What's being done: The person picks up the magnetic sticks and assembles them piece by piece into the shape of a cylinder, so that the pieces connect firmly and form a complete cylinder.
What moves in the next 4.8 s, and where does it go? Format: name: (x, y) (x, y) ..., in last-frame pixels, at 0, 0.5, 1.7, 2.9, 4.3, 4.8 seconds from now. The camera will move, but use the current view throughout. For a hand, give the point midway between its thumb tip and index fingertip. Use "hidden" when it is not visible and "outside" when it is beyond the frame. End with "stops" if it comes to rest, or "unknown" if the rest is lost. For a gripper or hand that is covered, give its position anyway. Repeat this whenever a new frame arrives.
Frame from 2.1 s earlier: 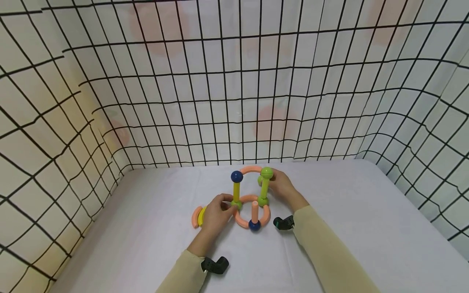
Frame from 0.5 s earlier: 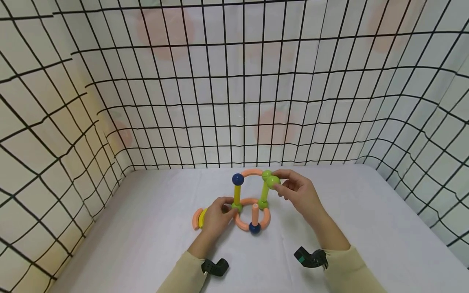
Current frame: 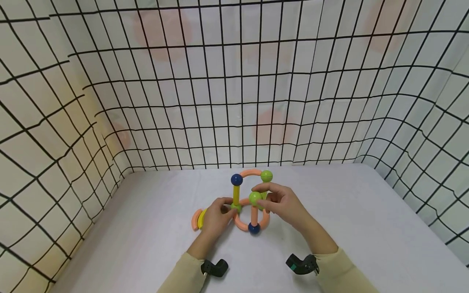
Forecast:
left hand: (239, 204) (239, 204) (239, 204) (240, 204) (213, 201) (201, 209)
right hand: (257, 196) (258, 200) (280, 188) (268, 199) stops

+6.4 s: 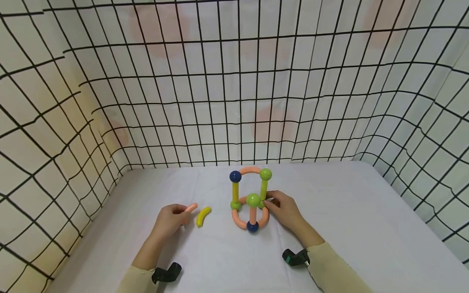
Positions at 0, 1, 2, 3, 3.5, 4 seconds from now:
pink curved magnetic stick: (188, 210) (213, 201) (229, 191) stops
left hand: (194, 211) (219, 197) (234, 185) stops
right hand: (267, 198) (267, 198) (267, 198) (270, 195) (275, 188) (258, 197)

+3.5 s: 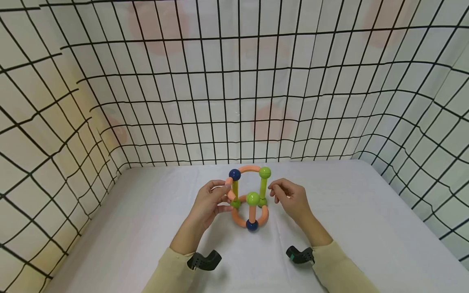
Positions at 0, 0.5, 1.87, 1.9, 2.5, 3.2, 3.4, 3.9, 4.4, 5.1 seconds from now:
green magnetic ball: (252, 199) (252, 197) (243, 200) (243, 200) (243, 200) (243, 200) (243, 200) (243, 200) (243, 201) (236, 196)
left hand: (233, 184) (233, 184) (234, 183) (234, 183) (234, 184) (232, 198) (243, 210) (254, 220) (255, 221) (249, 218)
right hand: (275, 187) (257, 196) (252, 197) (253, 196) (275, 186) (265, 194) stops

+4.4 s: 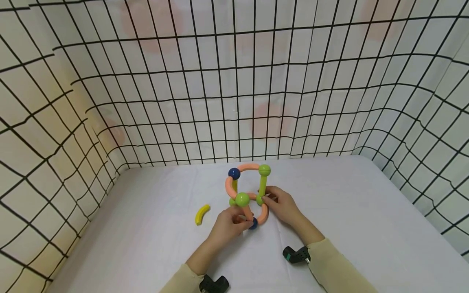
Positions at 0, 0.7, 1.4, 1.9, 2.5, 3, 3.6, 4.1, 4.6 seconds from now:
green magnetic ball: (243, 199) (235, 194) (225, 183) (222, 179) stops
pink curved magnetic stick: (229, 187) (227, 181) (228, 168) stops
yellow curved magnetic stick: (201, 213) (201, 213) (201, 213) (201, 213) (201, 213) (201, 214) (201, 212) (205, 203) (209, 196)
left hand: (255, 220) (248, 216) (236, 206) (233, 203) (213, 195) (207, 206) (208, 207) (211, 198) (213, 188)
right hand: (265, 193) (266, 194) (264, 198) (262, 202) stops

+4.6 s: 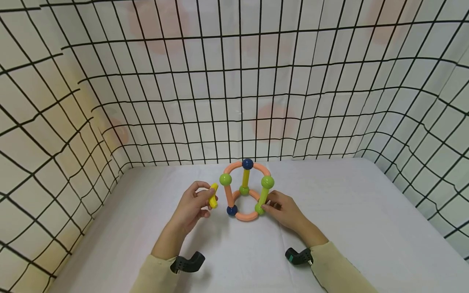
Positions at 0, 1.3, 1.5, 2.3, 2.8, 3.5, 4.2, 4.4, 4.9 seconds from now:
yellow curved magnetic stick: (213, 195) (227, 194) (227, 194) (230, 195) (233, 191) stops
left hand: (216, 188) (228, 189) (228, 189) (229, 190) (233, 187) (236, 185) (237, 186) (235, 187) (218, 185)

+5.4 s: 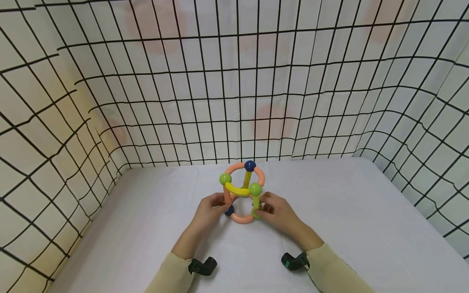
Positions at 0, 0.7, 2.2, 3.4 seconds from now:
magnetic stick and ball frame: (243, 193) (248, 191) (250, 190) (254, 189)
green magnetic ball: (226, 179) (230, 182) (235, 181) (238, 180)
yellow curved magnetic stick: (237, 191) (245, 191) (252, 186) (255, 186)
left hand: (233, 199) (240, 204) (243, 204) (245, 204)
right hand: (257, 209) (263, 204) (268, 203) (270, 203)

